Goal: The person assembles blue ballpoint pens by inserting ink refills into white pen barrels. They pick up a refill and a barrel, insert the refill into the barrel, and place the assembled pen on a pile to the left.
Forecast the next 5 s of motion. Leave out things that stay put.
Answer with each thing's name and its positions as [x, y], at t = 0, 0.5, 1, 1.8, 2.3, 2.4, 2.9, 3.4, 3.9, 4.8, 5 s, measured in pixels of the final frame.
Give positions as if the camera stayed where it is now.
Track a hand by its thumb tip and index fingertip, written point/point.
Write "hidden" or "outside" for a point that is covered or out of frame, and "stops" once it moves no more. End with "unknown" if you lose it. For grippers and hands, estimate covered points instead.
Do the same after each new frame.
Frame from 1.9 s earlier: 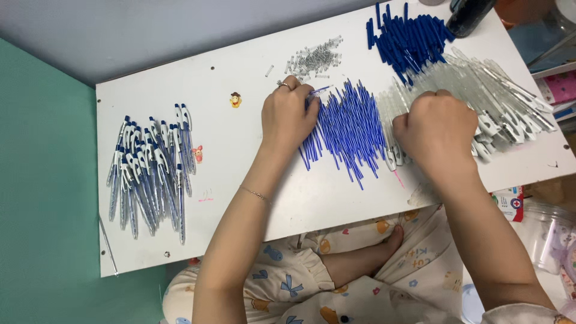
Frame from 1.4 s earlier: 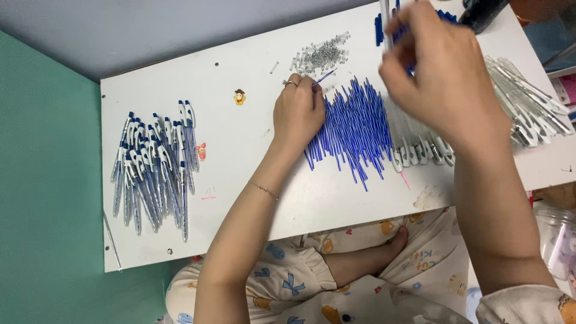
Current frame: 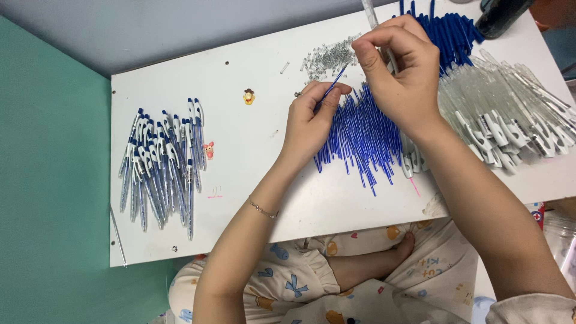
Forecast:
thin blue ink refill: [323, 98] [323, 98] [324, 97] [337, 90] [343, 75] [350, 60] hidden hidden hidden hidden hidden
clear pen barrel with white clip: [378, 34] [377, 35] [366, 40] [399, 24] [358, 57] [365, 47] [328, 86] [313, 80] [317, 81] [329, 96] [335, 100]
dark blue pen plunger: hidden hidden hidden hidden hidden hidden hidden hidden hidden [356, 28] [374, 26]
left hand: [338, 89]/[350, 90] [339, 89]/[350, 90] [337, 90]/[347, 82] [334, 93]/[342, 93] [320, 91]/[320, 69] [283, 77]/[298, 60] [318, 84]/[326, 73] [310, 76]/[315, 72] [319, 78]/[322, 76] [334, 87]/[345, 60] [339, 92]/[355, 66]
right hand: [357, 41]/[357, 48] [357, 42]/[358, 49] [348, 54]/[348, 56] [404, 13]/[404, 8] [349, 54]/[348, 45] [365, 42]/[361, 31] [339, 68]/[328, 56] outside [400, 13]/[411, 1] [355, 24]/outside [374, 23]/outside

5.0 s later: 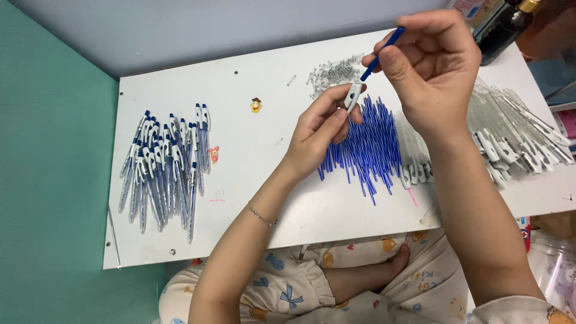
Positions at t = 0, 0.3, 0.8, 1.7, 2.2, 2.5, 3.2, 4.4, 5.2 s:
clear pen barrel with white clip: [341, 117] [345, 119] [330, 118] [336, 117] [341, 117] [342, 119] [345, 129] [289, 125] hidden
dark blue pen plunger: [382, 53] [379, 61] [381, 77] [362, 75] [369, 77] [361, 83] [353, 93] hidden hidden
left hand: [345, 109]/[360, 87] [348, 116]/[365, 92] [342, 112]/[357, 91] [343, 111]/[354, 88] [349, 115]/[360, 89] [347, 116]/[361, 89] [348, 116]/[368, 92] [283, 139]/[291, 125] [153, 170]/[145, 165]
right hand: [381, 50]/[402, 30] [378, 57]/[396, 40] [390, 75]/[409, 56] [372, 71]/[384, 58] [382, 75]/[394, 56] [376, 79]/[386, 64] [361, 79]/[370, 74] [355, 83]/[358, 88] [354, 148]/[360, 148]

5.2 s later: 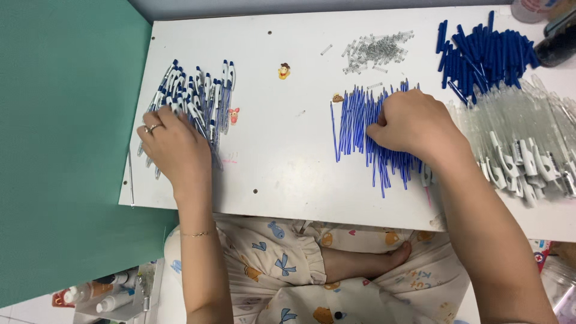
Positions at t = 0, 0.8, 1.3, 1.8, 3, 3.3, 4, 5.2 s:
thin blue ink refill: hidden [396, 98] [372, 92] [372, 94] [357, 101] [355, 95] [353, 86] [362, 96]
small metal spring: hidden hidden [355, 59] [354, 57] [374, 65] [374, 61] [365, 58] [382, 67]
left hand: [179, 116]/[171, 110] [333, 77]/[335, 72] [353, 59]/[358, 56] [354, 57]/[359, 52] [372, 76]/[372, 82] [366, 67]/[370, 68] [360, 59]/[366, 61] [367, 86]/[373, 72]
right hand: [381, 129]/[387, 131] [394, 89]/[396, 92] [365, 84]/[368, 82] [364, 85]/[367, 84] [377, 58]/[372, 54] [381, 54]/[382, 50] [384, 48]/[391, 61] [465, 93]/[469, 85]

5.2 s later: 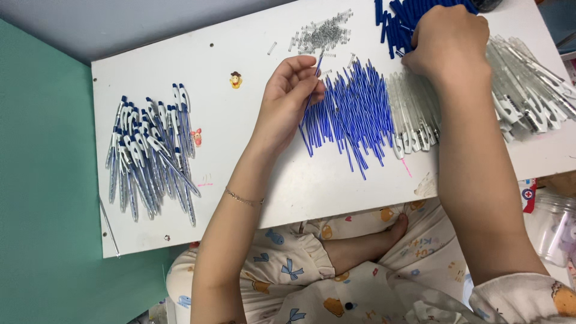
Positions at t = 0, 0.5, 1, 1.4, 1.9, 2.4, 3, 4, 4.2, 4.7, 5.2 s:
thin blue ink refill: [311, 90] [310, 88] [311, 89] [313, 92] [319, 98] [319, 100] [307, 115] [305, 67] [315, 72] [328, 90] hidden
small metal spring: [321, 57] [319, 57] [321, 58] [323, 62] [333, 69] [333, 71] hidden hidden hidden hidden hidden
clear pen barrel with white clip: hidden hidden hidden hidden [383, 45] [372, 26] [346, 42] [298, 62] [311, 66] [326, 81] [333, 95]
dark blue pen plunger: hidden hidden hidden hidden hidden hidden hidden hidden hidden outside [356, 14]
left hand: [313, 79]/[314, 63] [312, 75]/[314, 70] [314, 79]/[315, 78] [317, 81]/[318, 81] [320, 90]/[324, 84] [322, 90]/[325, 85] [323, 96]/[319, 77] [293, 56]/[293, 29] [304, 62]/[301, 31] [321, 76]/[337, 51] [331, 83]/[354, 64]
right hand: [412, 60]/[414, 51] [388, 90]/[418, 84] [393, 92]/[404, 84] [392, 87]/[406, 86] outside/[410, 20] outside/[398, 11] [373, 4]/[366, 4] [410, 43]/[412, 29] [418, 42]/[410, 38] [374, 9]/[379, 7] [354, 10]/[361, 22]

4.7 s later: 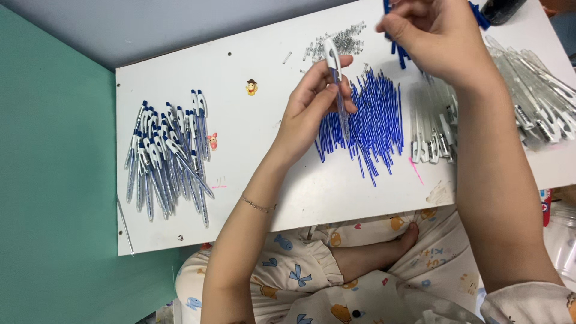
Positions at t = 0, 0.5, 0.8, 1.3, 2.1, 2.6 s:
clear pen barrel with white clip: [338, 89] [345, 103] [343, 101] [345, 97] [344, 92] [342, 92]
dark blue pen plunger: [387, 11] [370, 27] [370, 27] [369, 25] [374, 27] [372, 36]
left hand: [334, 84]/[350, 60] [343, 91]/[366, 73] [341, 91]/[363, 71] [345, 90]/[359, 67] stops
right hand: [386, 22]/[391, 20] [367, 22]/[374, 34] [368, 27]/[374, 35] [364, 38]/[369, 27] [371, 35]/[374, 17] [368, 44]/[373, 20]

